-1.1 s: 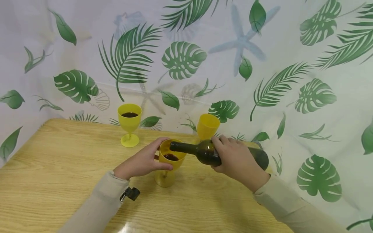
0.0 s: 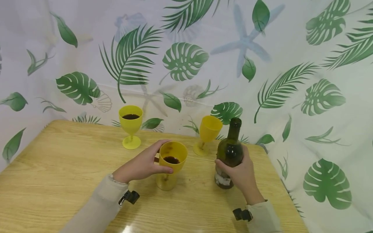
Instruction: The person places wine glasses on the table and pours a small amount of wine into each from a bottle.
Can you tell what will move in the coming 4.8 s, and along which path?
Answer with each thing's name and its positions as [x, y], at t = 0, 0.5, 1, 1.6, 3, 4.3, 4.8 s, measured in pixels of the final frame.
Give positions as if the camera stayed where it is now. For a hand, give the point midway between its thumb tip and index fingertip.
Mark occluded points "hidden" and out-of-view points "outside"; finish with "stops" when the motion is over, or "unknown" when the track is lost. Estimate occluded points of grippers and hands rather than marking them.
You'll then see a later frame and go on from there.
dark green wine bottle: [229, 157] [239, 159] [247, 159] stops
yellow plastic wine glass: [171, 166] [172, 166] [172, 166] hidden [172, 167] [175, 159] [177, 146]
right hand: [227, 148] [238, 149] [245, 150] stops

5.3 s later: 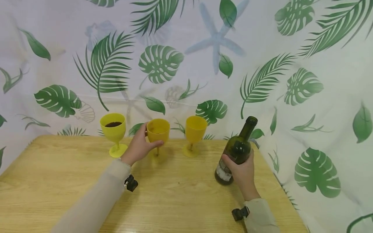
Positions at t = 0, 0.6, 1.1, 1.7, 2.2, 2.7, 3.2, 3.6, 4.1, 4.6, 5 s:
yellow plastic wine glass: [158, 138] [155, 131] stops
yellow plastic wine glass: [195, 133] [195, 133] [195, 133] [195, 133] [195, 133] [195, 132] [194, 154] [182, 167] [160, 171] [152, 166] [151, 165]
left hand: [166, 130] [164, 124] [165, 139] [194, 131] [197, 124] [201, 124] [201, 143] [188, 155] [167, 157] [160, 152] [160, 152]

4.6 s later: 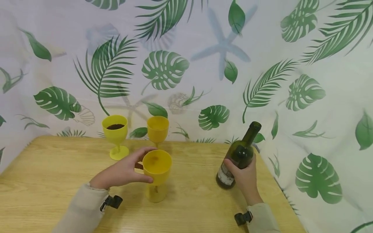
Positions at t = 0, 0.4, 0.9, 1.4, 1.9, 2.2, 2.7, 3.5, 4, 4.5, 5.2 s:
dark green wine bottle: [238, 159] [235, 159] [229, 161] [218, 166] [218, 167] [217, 169] [217, 169] [212, 171] [210, 168] [207, 164] [217, 162]
right hand: [237, 150] [234, 151] [227, 153] [217, 159] [216, 159] [216, 162] [215, 161] [210, 162] [208, 159] [209, 160] [211, 158]

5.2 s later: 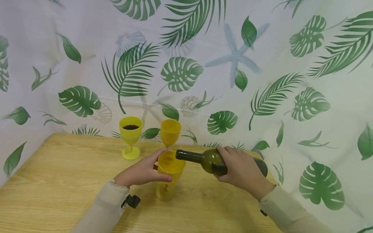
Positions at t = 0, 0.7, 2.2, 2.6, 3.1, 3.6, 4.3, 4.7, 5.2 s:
dark green wine bottle: [225, 163] [226, 159] [226, 154] [226, 154] [226, 153] [226, 154] stops

